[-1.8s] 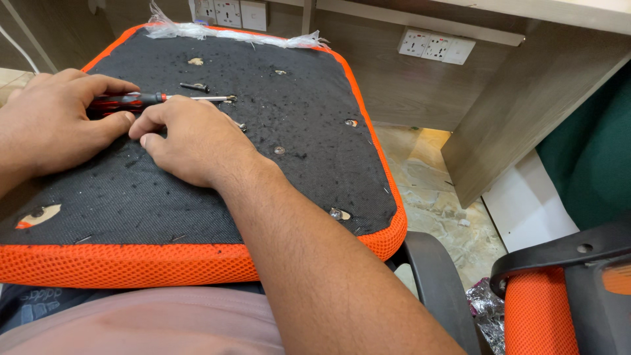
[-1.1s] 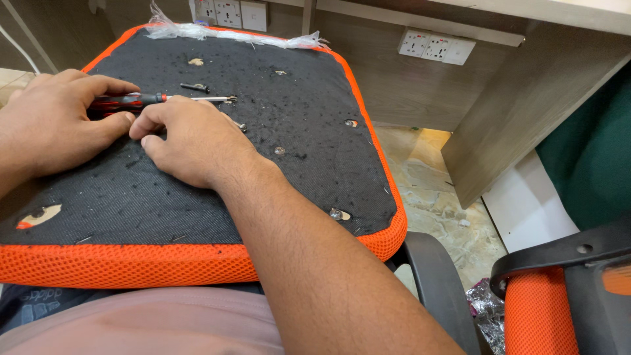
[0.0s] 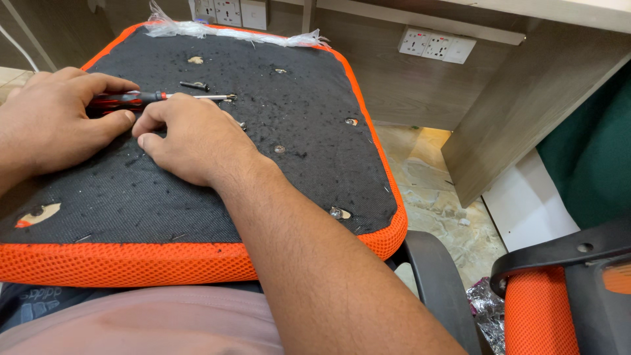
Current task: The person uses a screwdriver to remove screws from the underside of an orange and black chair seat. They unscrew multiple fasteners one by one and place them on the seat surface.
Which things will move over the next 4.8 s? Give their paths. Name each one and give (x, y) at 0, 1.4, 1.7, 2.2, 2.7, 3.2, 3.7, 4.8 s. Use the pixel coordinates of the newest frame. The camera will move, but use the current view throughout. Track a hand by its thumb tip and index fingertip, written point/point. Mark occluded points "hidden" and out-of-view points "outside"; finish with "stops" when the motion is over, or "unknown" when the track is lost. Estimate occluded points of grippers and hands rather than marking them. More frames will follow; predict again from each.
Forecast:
red and black screwdriver: (148, 98) (145, 98) (146, 98) (147, 99) (140, 99) (158, 92) (191, 48) (165, 58)
left hand: (125, 120)/(125, 90) (125, 120)/(125, 91) (126, 120)/(125, 90) (127, 121)/(126, 89) (127, 122)/(123, 91) (129, 107)/(130, 80) (149, 143)/(142, 126) (152, 140)/(139, 137)
right hand: (135, 141)/(139, 135) (136, 141)/(142, 139) (123, 130)/(143, 141) (129, 126)/(151, 144) (132, 124)/(152, 130) (197, 120)/(197, 65) (186, 69)/(192, 81) (134, 87)/(149, 113)

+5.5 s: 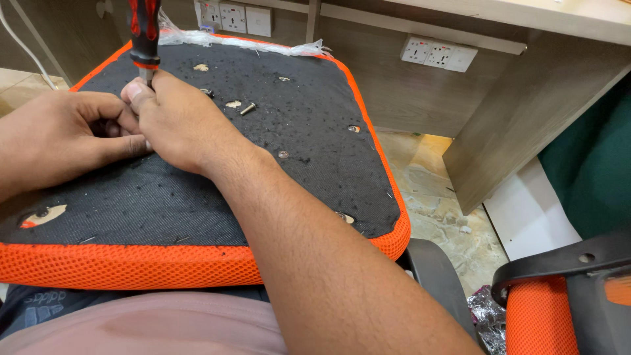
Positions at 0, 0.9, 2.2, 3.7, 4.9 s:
red and black screwdriver: (145, 51) (142, 56) (128, 39) (127, 35) (132, 34)
right hand: (130, 83)/(141, 98) (137, 96)/(133, 99) (119, 51)/(119, 50) (117, 51)/(115, 13) (113, 42)/(123, 10)

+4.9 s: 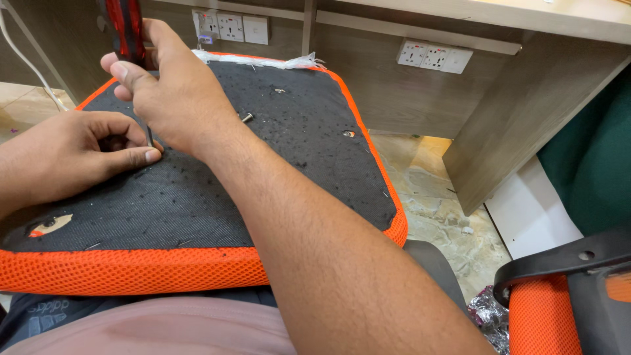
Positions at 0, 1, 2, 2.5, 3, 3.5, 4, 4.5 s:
red and black screwdriver: (130, 51) (293, 83) (331, 53) (354, 52) (319, 61) (314, 65) (310, 67) (300, 78)
dark metal bolt: (158, 148) (214, 159) hidden hidden (290, 161) stops
left hand: (156, 156)/(140, 162) (203, 197)/(212, 148) (288, 156)/(296, 132) (285, 159)/(284, 153) (289, 164)/(284, 161) (285, 167)/(279, 162) (286, 167)/(279, 165) (285, 167)/(273, 161)
right hand: (111, 60)/(121, 29) (276, 73)/(285, 76) (319, 37)/(316, 44) (343, 30)/(345, 36) (318, 34)/(320, 34) (292, 55)/(295, 46) (301, 64)/(292, 58) (288, 85)/(285, 76)

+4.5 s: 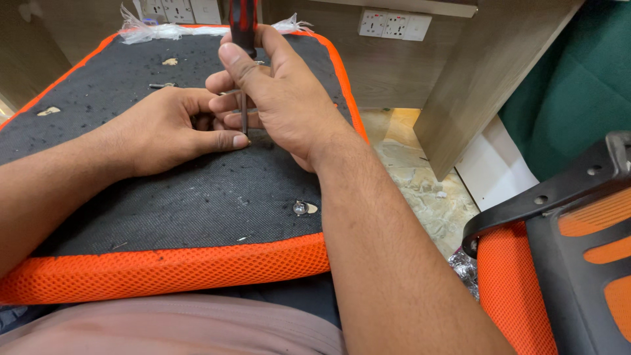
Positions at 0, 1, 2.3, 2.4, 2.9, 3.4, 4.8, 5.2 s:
red and black screwdriver: (244, 41) (232, 50) (225, 53) (237, 52) (228, 58) (244, 53) stops
right hand: (229, 48)/(229, 41) (224, 107)/(242, 104) (229, 111)/(241, 104) (231, 110)/(247, 104) (227, 108)/(231, 103) (242, 95)/(226, 90) (239, 95)/(231, 92) (235, 97)/(237, 95)

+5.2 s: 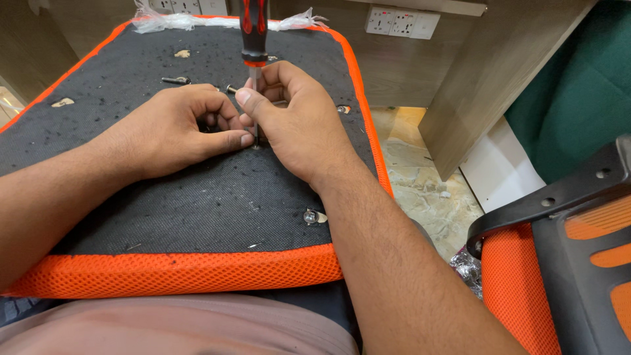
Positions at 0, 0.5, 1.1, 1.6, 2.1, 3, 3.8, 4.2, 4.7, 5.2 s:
red and black screwdriver: (254, 51) (249, 47) (261, 50) (258, 49) (256, 49) (256, 48) (262, 45) (256, 49) (257, 52) (267, 51)
right hand: (244, 91)/(246, 89) (244, 91)/(240, 85) (246, 82)/(238, 80) (246, 84)/(236, 80) (242, 87)/(236, 84) (245, 81)/(237, 80) (245, 90)/(248, 92) (242, 97)/(261, 101) (242, 99)/(252, 97) (245, 89)/(244, 86)

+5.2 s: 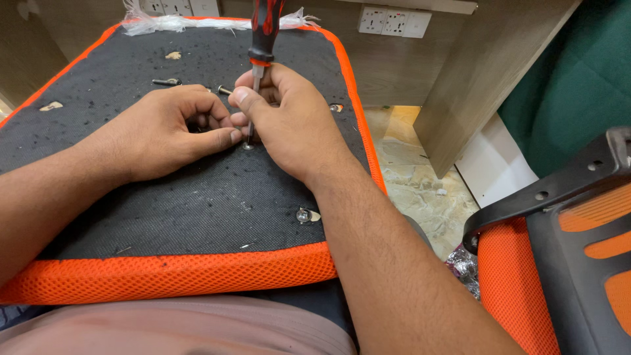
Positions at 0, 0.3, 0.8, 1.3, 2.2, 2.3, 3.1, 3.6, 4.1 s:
red and black screwdriver: (261, 51) (255, 51) (248, 48) (247, 46) (245, 45) (245, 45) (199, 27) (285, 36) (314, 33)
dark metal bolt: (248, 140) (245, 140) (246, 139) (248, 139) (250, 140) (251, 140) (234, 118) hidden hidden
left hand: (235, 138)/(221, 137) (235, 135)/(226, 134) (235, 134)/(223, 137) (233, 135)/(225, 130) (241, 146)/(229, 134) (235, 143)/(230, 132) (218, 118)/(213, 111) (216, 126)/(209, 117) (252, 147)/(250, 133)
right hand: (239, 89)/(239, 86) (237, 98)/(250, 99) (240, 97)/(241, 91) (235, 89)/(226, 85) (234, 93)/(228, 89) (238, 94)/(227, 90) (202, 78)/(213, 72) (262, 76)/(263, 79) (302, 55)/(288, 62)

